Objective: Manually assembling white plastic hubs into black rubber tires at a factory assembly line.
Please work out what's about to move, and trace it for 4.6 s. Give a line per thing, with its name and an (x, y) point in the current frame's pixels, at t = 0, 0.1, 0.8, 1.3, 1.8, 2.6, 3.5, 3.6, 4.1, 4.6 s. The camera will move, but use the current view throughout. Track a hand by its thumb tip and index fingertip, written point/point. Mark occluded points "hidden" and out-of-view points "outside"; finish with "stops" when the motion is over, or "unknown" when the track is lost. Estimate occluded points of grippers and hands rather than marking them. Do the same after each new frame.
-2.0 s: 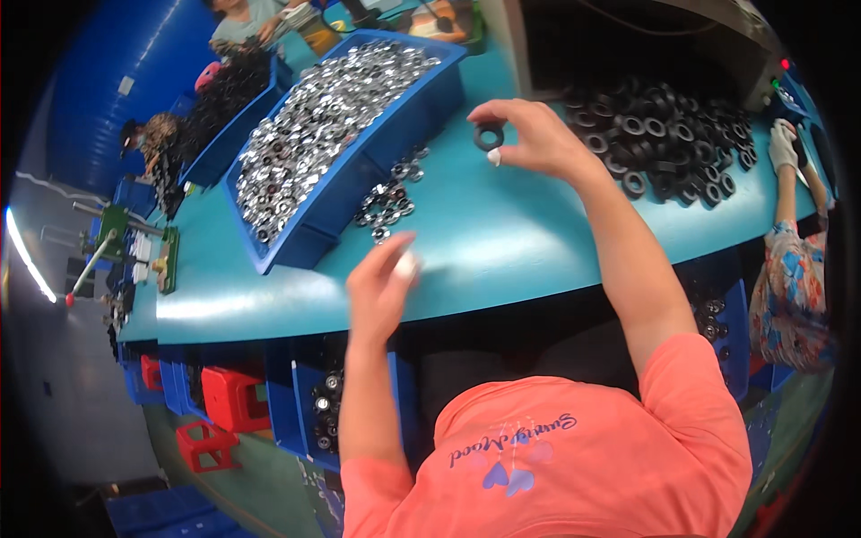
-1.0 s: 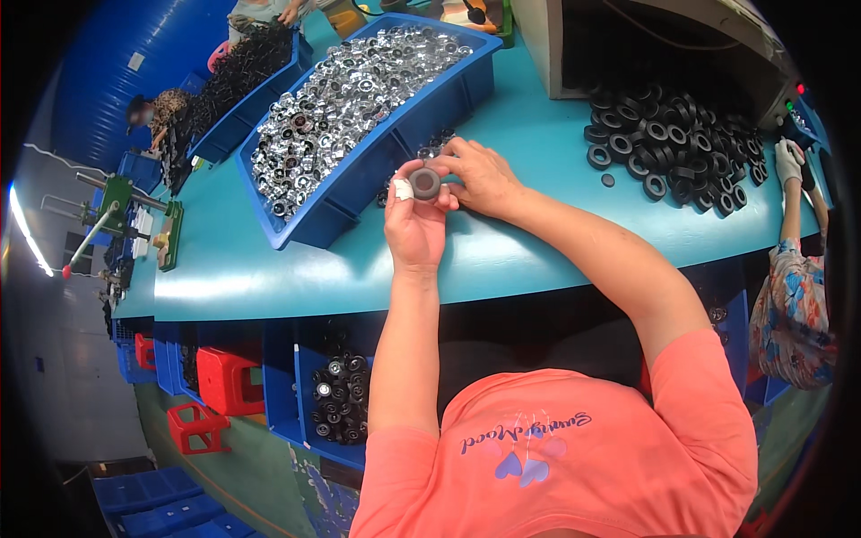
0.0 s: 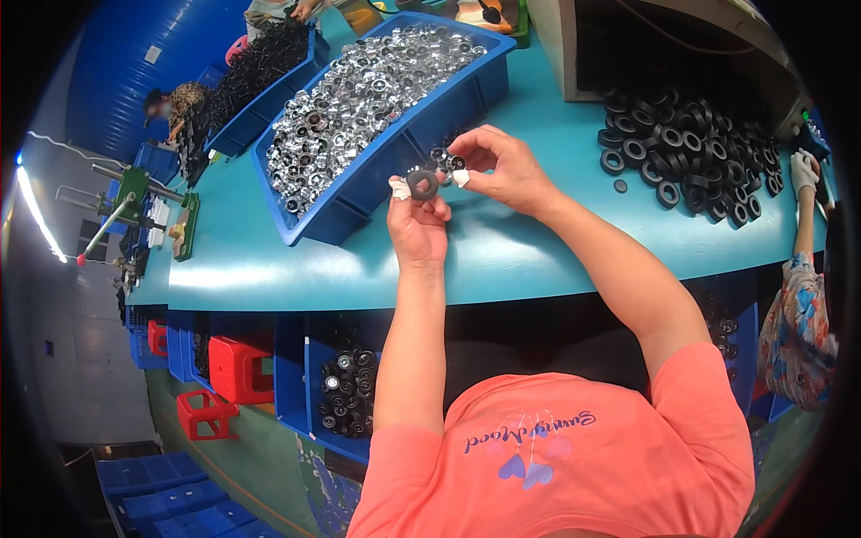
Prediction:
black rubber tire: (422, 184) (421, 185) (423, 187) (424, 186) (437, 184) (444, 178) stops
shiny silver wheel hub: (456, 164) (454, 166) (454, 171) (449, 174) (450, 185) (447, 180) (441, 184) (446, 181) stops
left hand: (390, 182)/(419, 181) (388, 182)/(420, 180) (393, 183)/(421, 181) (393, 182)/(416, 170) (423, 179)/(432, 169) (447, 178)/(449, 162) (443, 179)/(444, 163) (448, 178)/(448, 160) (446, 181)/(445, 166) (449, 175)/(449, 161)
right hand: (457, 180)/(455, 155) (456, 182)/(453, 157) (455, 188)/(449, 164) (457, 186)/(443, 163) (457, 193)/(453, 174) (460, 189)/(446, 163) stops

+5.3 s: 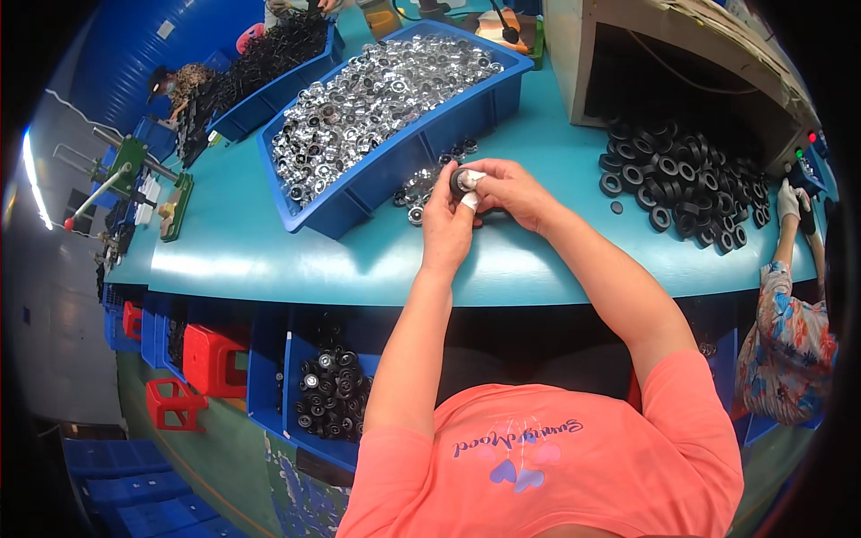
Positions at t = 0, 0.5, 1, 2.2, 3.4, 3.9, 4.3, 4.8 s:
shiny silver wheel hub: (464, 182) (469, 184) (470, 188) hidden hidden (568, 217) hidden hidden
left hand: (475, 193)/(458, 167) (475, 198)/(460, 168) (476, 201)/(463, 172) (477, 199)/(458, 171) (563, 157)/(584, 168) (580, 191)/(590, 185) (587, 217)/(596, 211) (598, 210)/(603, 206)
right hand: (466, 178)/(455, 177) (467, 183)/(455, 179) (466, 186)/(463, 177) (461, 189)/(453, 183) (597, 159)/(594, 136) (611, 87)/(609, 78) (603, 30)/(609, 22) (597, 25)/(604, 13)

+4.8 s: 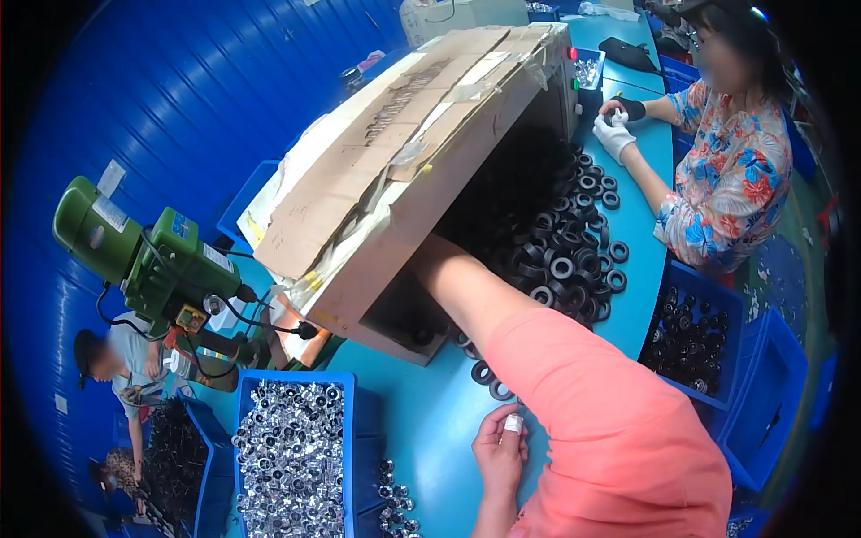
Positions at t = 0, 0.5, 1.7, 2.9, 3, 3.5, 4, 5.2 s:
black rubber tire: hidden hidden hidden (440, 433) (444, 431) (456, 430) (447, 441) (423, 448)
left hand: (514, 418)/(514, 407) (510, 414)/(511, 402) (440, 443)/(431, 415) (438, 443)/(435, 427) (441, 441)/(440, 427) (450, 438)/(450, 426) (425, 445)/(437, 417) (400, 458)/(412, 432)
right hand: (349, 240)/(343, 217) (360, 280)/(349, 250) (475, 413)/(469, 407) (443, 346)/(428, 343) (423, 284)/(406, 269) (353, 241)/(342, 224) (368, 261)/(356, 246) (398, 267)/(390, 246)

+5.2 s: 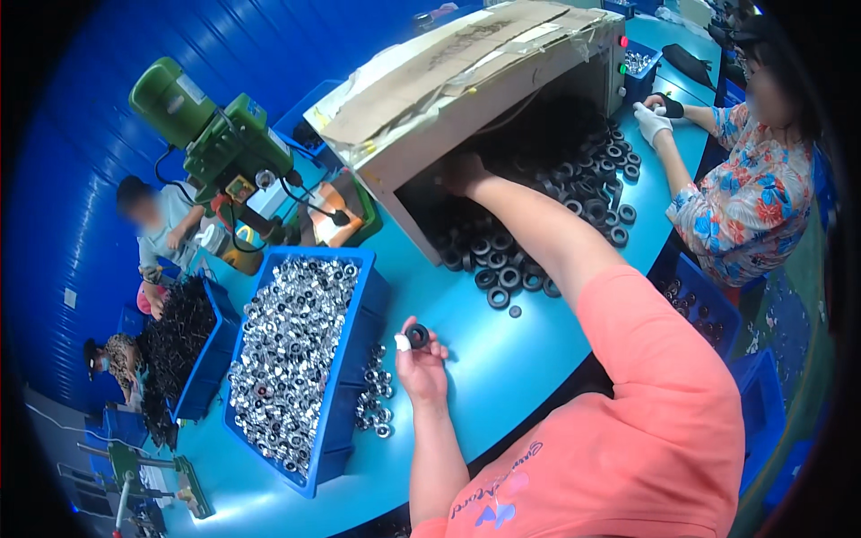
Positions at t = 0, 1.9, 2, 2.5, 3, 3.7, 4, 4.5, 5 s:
black rubber tire: (417, 336) (419, 333) (420, 333) (424, 331) (420, 334) (418, 337) (417, 336) (419, 329) (435, 328)
left hand: (394, 340)/(411, 320) (400, 335)/(415, 315) (402, 334)/(416, 315) (427, 330)/(424, 314) (422, 335)/(417, 320) (419, 334)/(415, 321) (418, 333)/(414, 321) (433, 330)/(409, 310) (447, 337)/(425, 315)
right hand: (435, 180)/(432, 162) (435, 337)/(426, 321) (435, 338)/(426, 323) (442, 336)/(434, 325) (435, 332)/(424, 330) (435, 338)/(421, 334) (438, 338)/(422, 332) (432, 326)/(419, 327) (436, 332)/(433, 325)

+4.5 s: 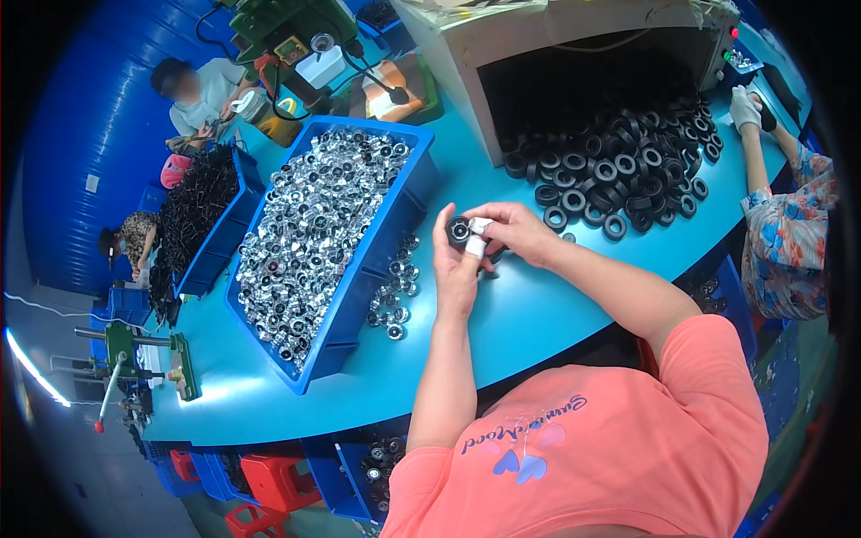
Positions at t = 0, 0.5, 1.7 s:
shiny silver wheel hub: (460, 230) (479, 235) hidden
black rubber tire: (460, 230) (477, 233) (477, 241)
left hand: (477, 234)/(454, 206) (487, 247)/(470, 216) (485, 244)/(473, 221)

